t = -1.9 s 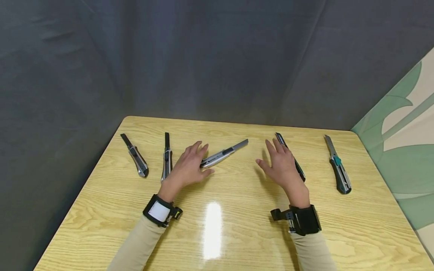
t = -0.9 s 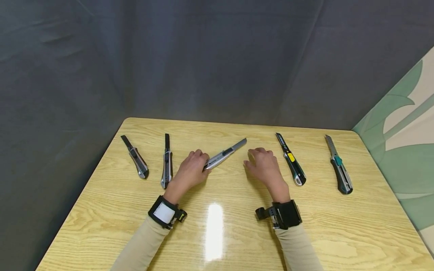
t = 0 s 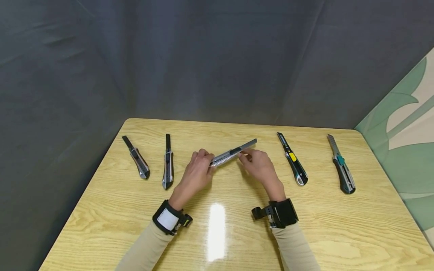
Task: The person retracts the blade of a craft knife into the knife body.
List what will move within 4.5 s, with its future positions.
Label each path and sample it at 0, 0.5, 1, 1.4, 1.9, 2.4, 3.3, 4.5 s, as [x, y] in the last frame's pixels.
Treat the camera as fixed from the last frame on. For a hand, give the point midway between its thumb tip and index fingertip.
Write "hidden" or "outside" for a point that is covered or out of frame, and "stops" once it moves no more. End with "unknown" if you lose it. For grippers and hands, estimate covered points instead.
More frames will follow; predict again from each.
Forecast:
left hand: [220, 163] [226, 159] [231, 163] [232, 162] [232, 161] [233, 160] [232, 163] [233, 164]
right hand: [244, 153] [246, 142] [245, 139] [241, 136] [237, 137] [240, 135] [240, 136] [237, 139]

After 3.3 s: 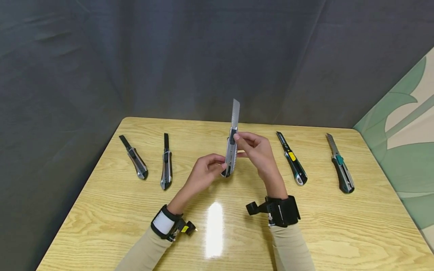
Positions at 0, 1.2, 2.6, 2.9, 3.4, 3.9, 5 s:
right hand: [240, 136] [236, 138] [233, 143] [233, 144] [231, 142] stops

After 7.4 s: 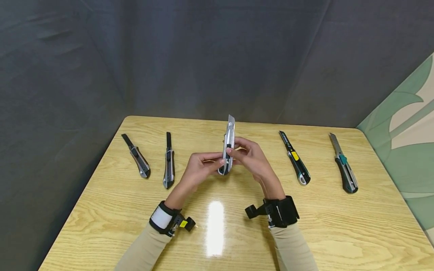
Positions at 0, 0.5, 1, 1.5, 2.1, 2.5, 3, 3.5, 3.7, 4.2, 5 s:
silver craft knife: [228, 149] [227, 150] [228, 150] [227, 150] [227, 150] [227, 151] [227, 152] [227, 151] [227, 152] [228, 156] [229, 163]
left hand: [229, 158] [229, 158] [229, 158] [229, 159] [228, 159] [229, 160] [229, 160] [229, 160] [228, 159] [229, 162] [231, 169]
right hand: [231, 146] [230, 148] [231, 148] [231, 149] [230, 150] [230, 151] [230, 153] [230, 153] [230, 152] [233, 157] [235, 160]

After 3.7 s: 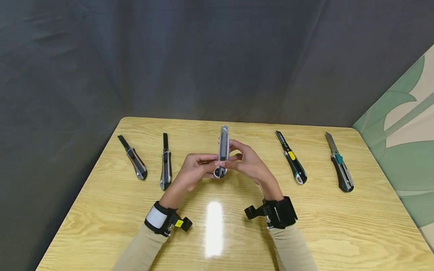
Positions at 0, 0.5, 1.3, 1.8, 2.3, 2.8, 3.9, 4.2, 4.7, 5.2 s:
silver craft knife: [223, 152] [224, 156] [226, 164] [226, 164] [224, 166] stops
left hand: [225, 160] [226, 162] [228, 170] [230, 170] [228, 170] [229, 170] [230, 158] [232, 159] stops
right hand: [226, 153] [230, 157] [232, 161] [233, 162] [232, 162] [234, 162] [294, 149] [295, 155] [295, 158] [289, 159]

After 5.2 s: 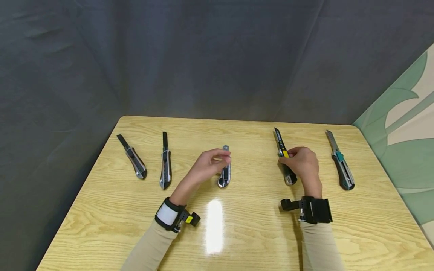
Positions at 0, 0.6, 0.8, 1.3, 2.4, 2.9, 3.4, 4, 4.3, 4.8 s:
black craft knife with yellow slider: [285, 158] [279, 154] [274, 152] [259, 149] [239, 148] stops
left hand: [235, 157] [237, 159] [237, 159] [240, 159] [244, 164] [242, 163] stops
right hand: [289, 157] [282, 152] [278, 150] [262, 147] [243, 147] [242, 146] [244, 143] stops

